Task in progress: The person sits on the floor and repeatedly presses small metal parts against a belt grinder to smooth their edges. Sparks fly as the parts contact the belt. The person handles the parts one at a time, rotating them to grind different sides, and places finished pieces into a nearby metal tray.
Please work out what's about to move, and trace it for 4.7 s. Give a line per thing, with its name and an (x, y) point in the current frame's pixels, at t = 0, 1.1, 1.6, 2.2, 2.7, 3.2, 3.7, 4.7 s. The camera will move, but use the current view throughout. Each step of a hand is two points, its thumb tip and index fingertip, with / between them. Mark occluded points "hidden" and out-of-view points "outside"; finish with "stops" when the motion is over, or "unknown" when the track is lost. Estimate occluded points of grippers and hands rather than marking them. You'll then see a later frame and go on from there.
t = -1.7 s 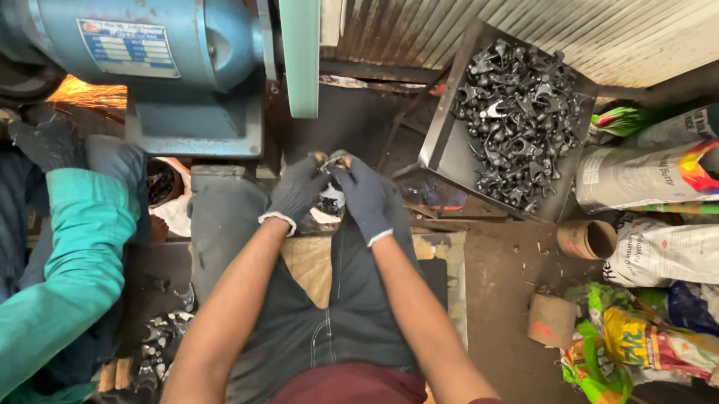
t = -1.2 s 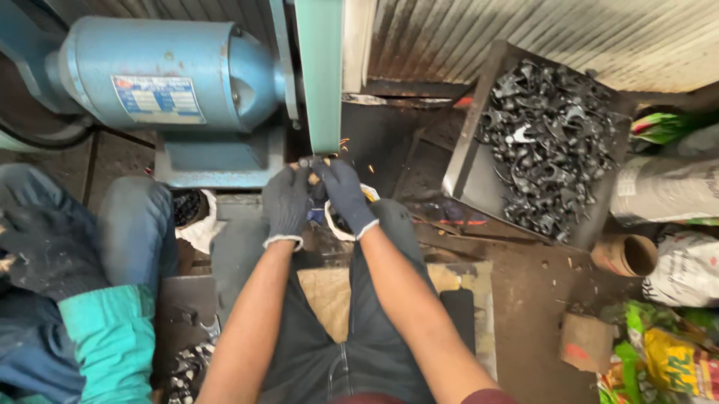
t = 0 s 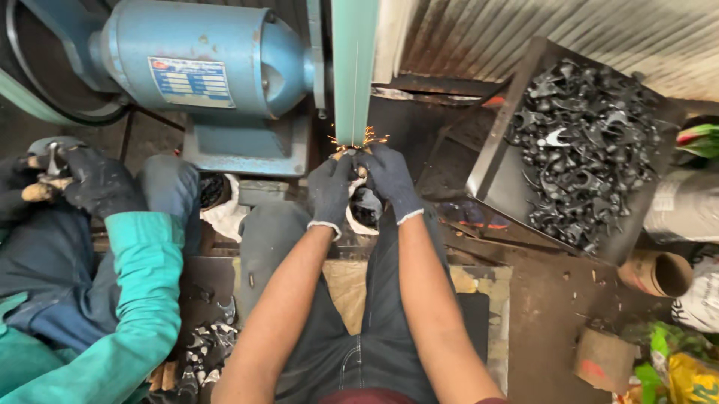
small dark metal fork part: (353, 154) (351, 163) (359, 151) (366, 161) (359, 179) (351, 152) (359, 163) (355, 158)
left hand: (347, 156)/(351, 161) (345, 162)/(340, 164) (358, 154)/(352, 160) (364, 165)/(358, 166) (353, 172)/(354, 185) (343, 159)/(346, 172) (351, 164)/(348, 175) (348, 161)/(358, 172)
right hand: (362, 159)/(360, 158) (361, 164)/(358, 166) (370, 154)/(366, 156) (367, 172)/(378, 152) (355, 196)/(350, 167) (349, 157)/(343, 157) (354, 179)/(353, 154) (352, 170)/(345, 159)

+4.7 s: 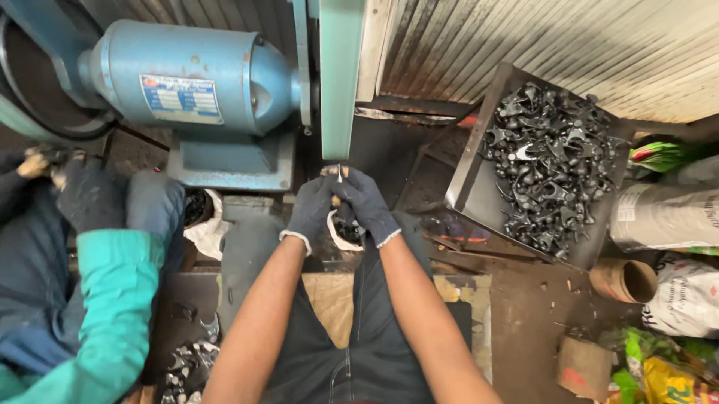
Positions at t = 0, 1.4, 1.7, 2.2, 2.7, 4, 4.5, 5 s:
small dark metal fork part: (339, 174) (360, 167) hidden hidden hidden hidden hidden hidden
small dark metal fork part: hidden hidden hidden (477, 200) hidden (341, 197) (347, 170) (337, 171)
left hand: (333, 177)/(342, 187) (352, 185)/(350, 186) (359, 208)/(353, 205) (379, 234)/(369, 235) (394, 253)/(393, 252) (350, 193)/(343, 182) (333, 166)/(334, 175) (342, 165)/(339, 173)
right hand: (336, 185)/(329, 175) (370, 163)/(372, 153) (472, 153)/(485, 146) (495, 192)/(500, 186) (463, 181)/(468, 181) (355, 178)/(348, 177) (351, 171)/(348, 172) (348, 177)/(341, 173)

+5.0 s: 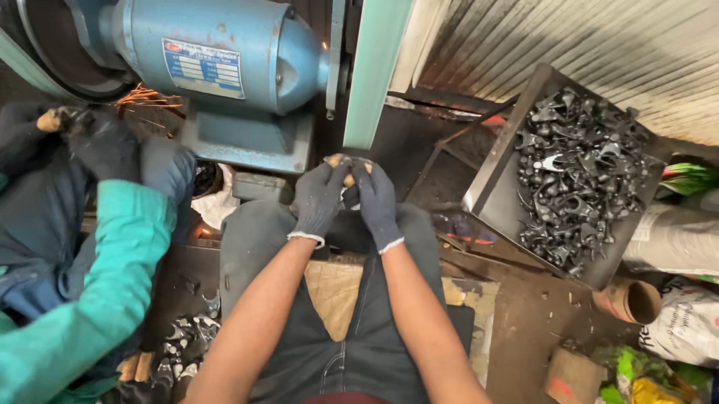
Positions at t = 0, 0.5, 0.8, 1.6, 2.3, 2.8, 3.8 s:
small dark metal fork part: (349, 166) (394, 169) (359, 185) (368, 163) (349, 185) (352, 173) (374, 161)
left hand: (356, 161)/(351, 168) (371, 173)/(364, 172) (368, 177)/(356, 182) (358, 163)/(354, 175) (341, 165)/(336, 170) (343, 166)/(335, 175) (367, 167)/(361, 178)
right hand: (360, 173)/(353, 168) (396, 176)/(398, 167) (370, 185)/(370, 177) (372, 171)/(369, 176) (362, 176)/(358, 175) (360, 175)/(357, 178) (383, 161)/(380, 161)

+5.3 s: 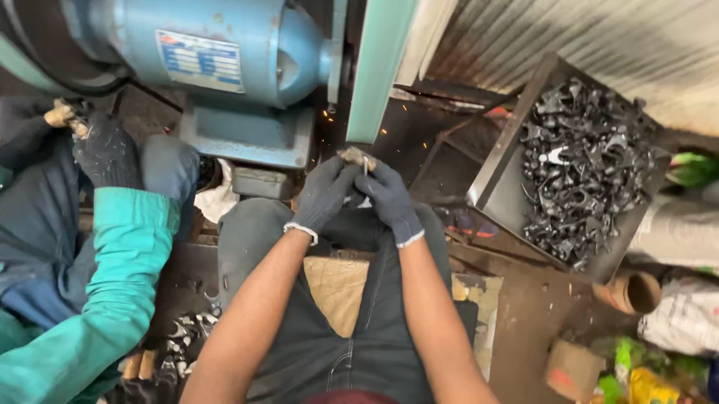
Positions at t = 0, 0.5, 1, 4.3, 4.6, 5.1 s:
small dark metal fork part: (364, 166) (358, 154) (357, 153) hidden hidden hidden
left hand: (355, 164)/(358, 165) (350, 156)/(339, 161) (347, 162)/(351, 166) (23, 200)/outside (363, 205)/(356, 176) (343, 147)/(336, 161)
right hand: (356, 181)/(350, 159) (354, 163)/(353, 149) (352, 165)/(348, 156) (273, 206)/(269, 199) (370, 172)/(360, 164) (354, 143)/(352, 147)

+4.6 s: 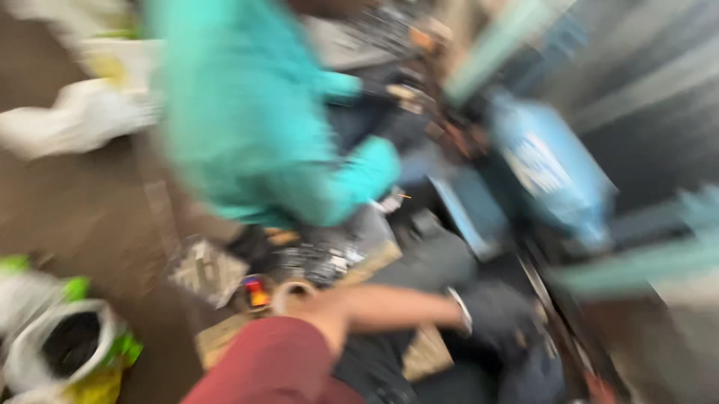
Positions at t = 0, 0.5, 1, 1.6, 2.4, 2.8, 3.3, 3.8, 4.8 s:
small dark metal fork part: hidden (520, 292) (550, 338) (551, 327) (525, 303) (535, 311) (512, 311) (524, 304) (510, 319)
left hand: (514, 341)/(530, 321) (519, 293)/(500, 294) (540, 323)/(529, 321) (538, 318)/(520, 314) (531, 301)/(518, 303) (535, 311)/(522, 308) (517, 306)/(512, 302) (526, 305)/(510, 303) (526, 309)/(523, 303)
right hand: (534, 329)/(530, 316) (525, 299)/(517, 299) (546, 345)/(544, 335) (550, 334)/(546, 325) (521, 309)/(517, 308) (533, 323)/(528, 321) (522, 321)/(517, 316) (529, 315)/(531, 309) (510, 323)/(534, 315)

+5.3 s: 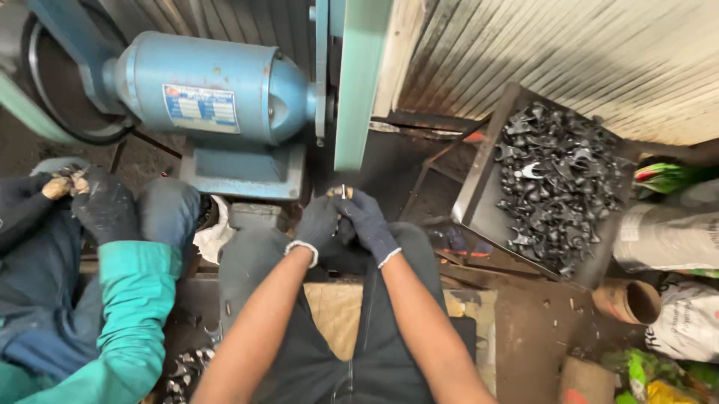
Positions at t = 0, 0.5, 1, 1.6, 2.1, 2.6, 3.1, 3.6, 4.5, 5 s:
small dark metal fork part: (343, 193) (353, 195) (348, 181) (347, 182) (363, 198) (366, 184) hidden hidden hidden hidden
small dark metal fork part: hidden hidden hidden hidden hidden hidden hidden (454, 217) (375, 218) (330, 183)
left hand: (336, 197)/(339, 197) (345, 193)/(344, 197) (338, 187)/(335, 191) (334, 190)/(340, 200) (353, 200)/(350, 210) (363, 209)/(361, 193) (378, 239)/(365, 238) (380, 249)/(380, 239) (363, 221)/(359, 197) (331, 188)/(324, 200)
right hand: (339, 199)/(335, 187) (349, 209)/(344, 184) (343, 197)/(342, 178) (342, 184)/(335, 181) (370, 191)/(376, 173) (373, 185)/(378, 171) (527, 217)/(553, 213) (462, 210)/(476, 202) (379, 223)/(369, 220) (336, 189)/(335, 193)

